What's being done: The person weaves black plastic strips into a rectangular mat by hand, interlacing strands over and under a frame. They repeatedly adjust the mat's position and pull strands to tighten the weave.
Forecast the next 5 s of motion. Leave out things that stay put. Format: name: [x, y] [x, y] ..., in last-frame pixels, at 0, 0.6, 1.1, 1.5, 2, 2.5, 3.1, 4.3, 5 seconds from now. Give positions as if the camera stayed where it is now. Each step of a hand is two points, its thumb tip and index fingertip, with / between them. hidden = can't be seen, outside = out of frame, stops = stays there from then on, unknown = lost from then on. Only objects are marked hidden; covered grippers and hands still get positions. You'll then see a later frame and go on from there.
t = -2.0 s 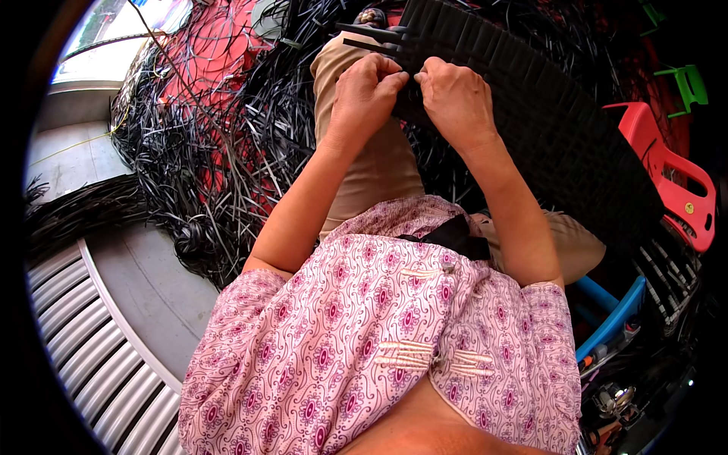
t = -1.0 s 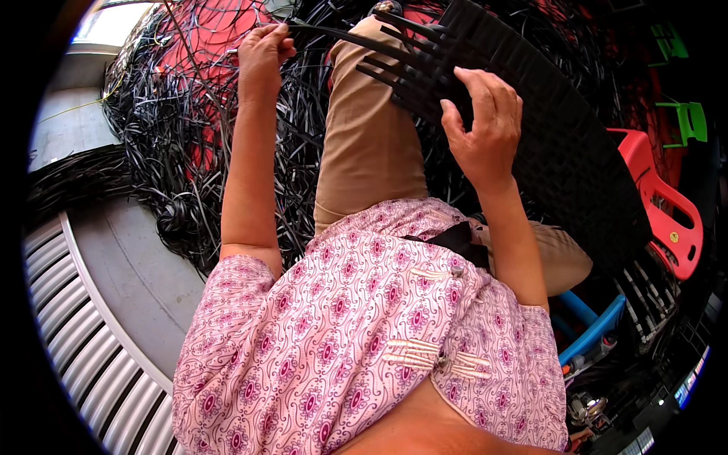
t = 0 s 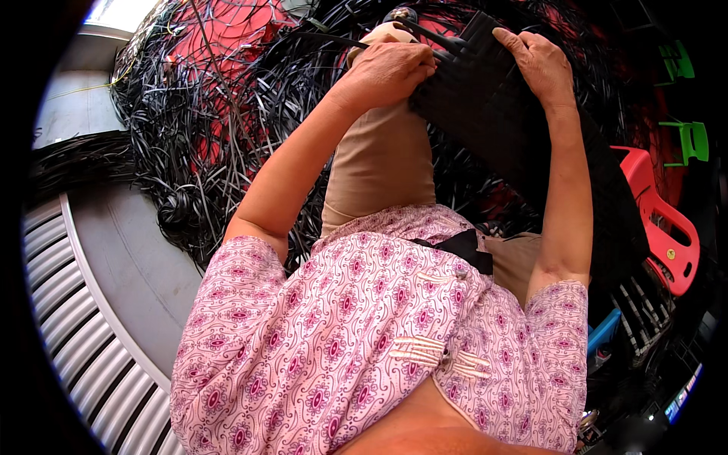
black woven mat on metal frame: [535, 136] [627, 168] [662, 212] [639, 189] [633, 189] [565, 111] [581, 140] [597, 168] [602, 179]
left hand: [430, 71]/[425, 65] [641, 121]/[622, 110] [703, 183]/[693, 154] [515, 21]/[507, 17] [485, 24]/[483, 16] outside [486, 49]/[489, 42] [570, 208]/[597, 212] [585, 256]/[593, 256]
right hand: [496, 30]/[519, 51] [686, 76]/[657, 83] unknown

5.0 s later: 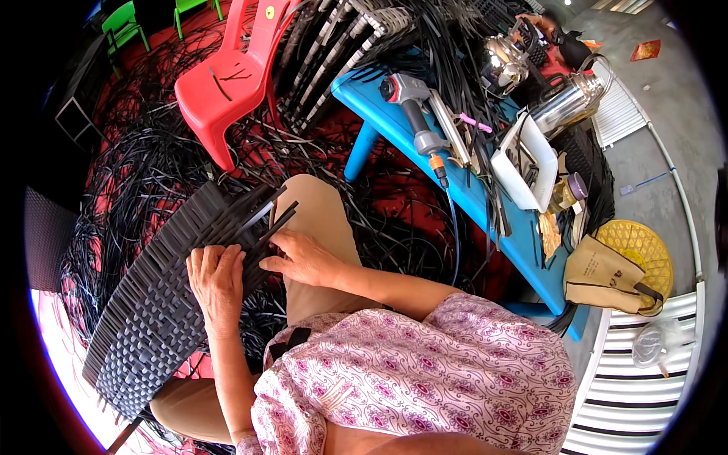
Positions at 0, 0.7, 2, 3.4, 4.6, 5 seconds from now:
black woven mat on metal frame: [159, 301] [168, 290] [178, 294] [170, 307] [155, 305] [154, 307]
left hand: [240, 254]/[235, 246] [241, 243]/[239, 241] [243, 238]/[237, 241] [246, 266]/[226, 252] [205, 298]/[179, 293] [203, 311]/[172, 303]
right hand: [264, 263]/[270, 245] [281, 203]/[286, 208] [265, 225]/[260, 209] [250, 239]/[239, 236] [229, 258]/[220, 250] [229, 254]/[221, 247]

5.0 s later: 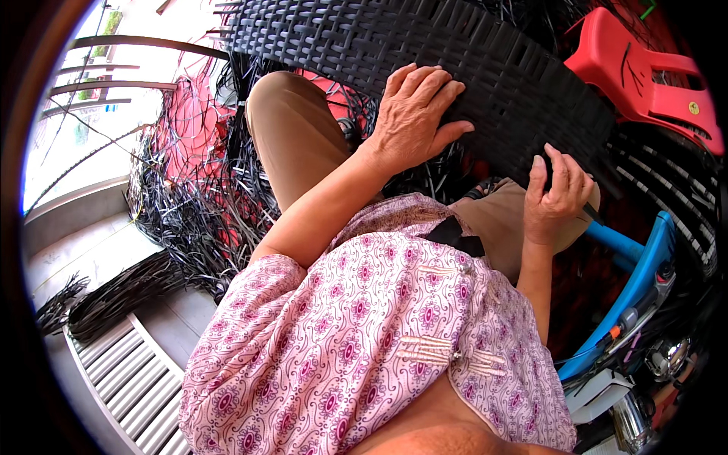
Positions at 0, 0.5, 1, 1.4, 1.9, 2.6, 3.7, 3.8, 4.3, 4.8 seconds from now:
black woven mat on metal frame: [438, 57] [425, 62] [425, 62] [421, 62] [411, 61] [407, 53] [380, 42] [377, 41] [377, 40] [372, 36]
left hand: [465, 130]/[460, 86] [434, 122]/[427, 81] [423, 106]/[404, 68] [395, 94]/[374, 65] [372, 87]/[351, 62] [338, 69]/[316, 47] [298, 58]/[285, 37] [297, 57]/[285, 36] [292, 55]/[279, 38] [281, 49]/[266, 33]
right hand: [541, 157]/[547, 148] [542, 160]/[549, 152] [538, 163]/[546, 156] [539, 166]/[547, 159] [540, 168]/[549, 161] [543, 165]/[553, 159] stops

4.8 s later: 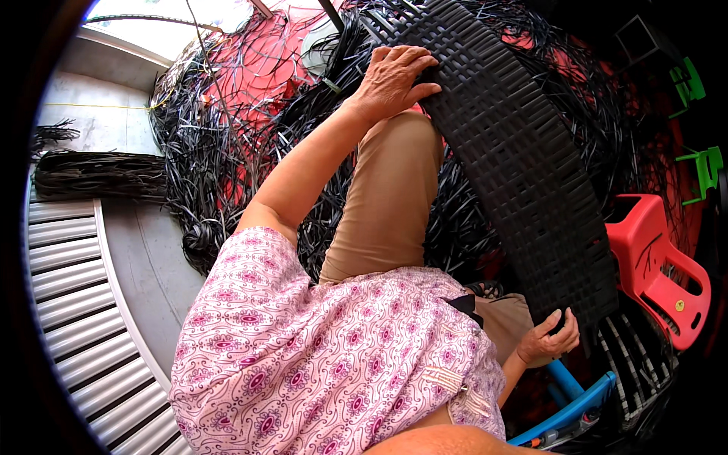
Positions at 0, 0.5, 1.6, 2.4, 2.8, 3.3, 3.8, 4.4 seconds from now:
black woven mat on metal frame: [520, 150] [518, 148] [514, 143] [517, 146] [518, 145] [518, 148] [521, 158] [529, 178]
left hand: [438, 89]/[433, 62] [434, 80]/[428, 59] [425, 61]/[415, 46] [418, 61]/[416, 41] [392, 22]/[393, 19] [395, 29]/[391, 30] [400, 24]/[396, 26] [389, 25]/[384, 26]
right hand: [562, 312]/[569, 311] [562, 312]/[569, 311] [563, 312]/[571, 311] [563, 311]/[572, 309] [563, 312]/[570, 310] [563, 311]/[571, 310] [562, 311]/[571, 310] [596, 297]/[602, 294]

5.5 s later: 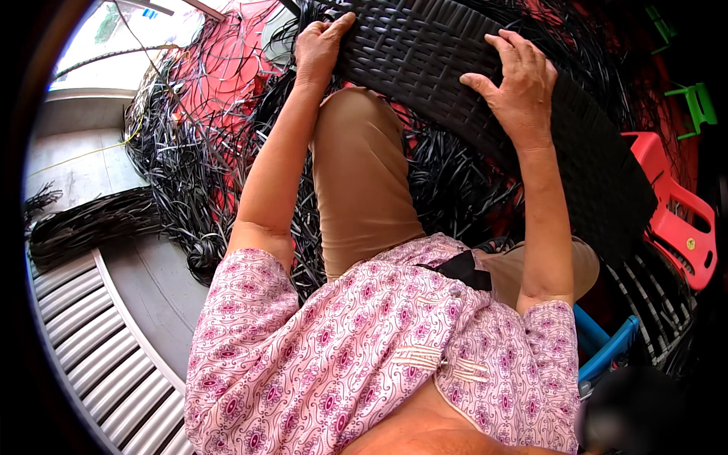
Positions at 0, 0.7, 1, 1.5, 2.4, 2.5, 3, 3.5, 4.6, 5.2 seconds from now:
black woven mat on metal frame: [506, 102] [506, 100] [505, 103] [502, 102] [503, 99] [506, 98] [506, 101] [505, 117] [499, 134] [509, 145]
left hand: [349, 19]/[339, 36] [348, 23]/[342, 38] [347, 22]/[346, 42] [348, 20]/[344, 39] [341, 20]/[344, 41] [342, 19]/[344, 41] [339, 16]/[338, 34] [336, 13]/[334, 32] [326, 6]/[324, 28] [322, 5]/[316, 16]
right hand: [467, 75]/[492, 37] [463, 78]/[489, 18] [465, 73]/[488, 21] [466, 67]/[487, 21] [396, 39]/outside [397, 36]/outside [442, 30]/outside [493, 101]/[530, 52] [550, 164]/[589, 115] [573, 208]/[609, 167]

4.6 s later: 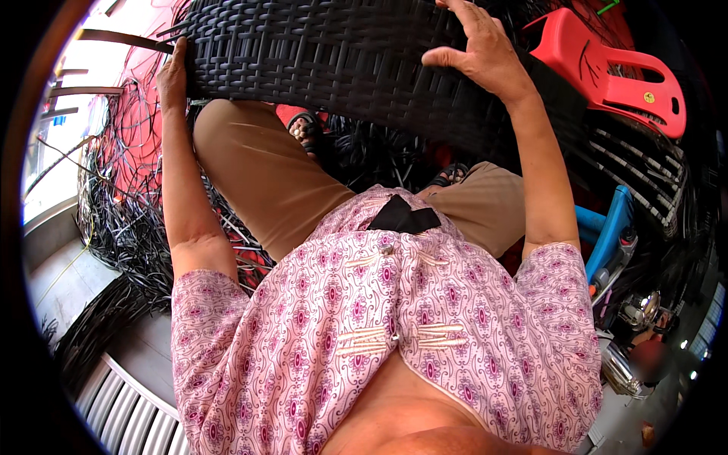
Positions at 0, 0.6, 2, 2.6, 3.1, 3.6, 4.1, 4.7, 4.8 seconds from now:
black woven mat on metal frame: [375, 63] [391, 68] [413, 71] [400, 71] [397, 68] [383, 55] stops
left hand: [181, 38]/[191, 56] [179, 38]/[182, 50] [173, 44]/[175, 50] [171, 52]/[172, 42] [186, 52]/[188, 38] [186, 39]/[191, 50] [174, 50]/[185, 66] stops
right hand: [432, 61]/outside [484, 95]/[500, 36] [555, 128]/[583, 86] [565, 149]/[572, 111] [578, 135]/[582, 108] [485, 149]/[499, 121] [426, 110]/[457, 77] [318, 88]/[333, 56] [319, 87]/[333, 54]

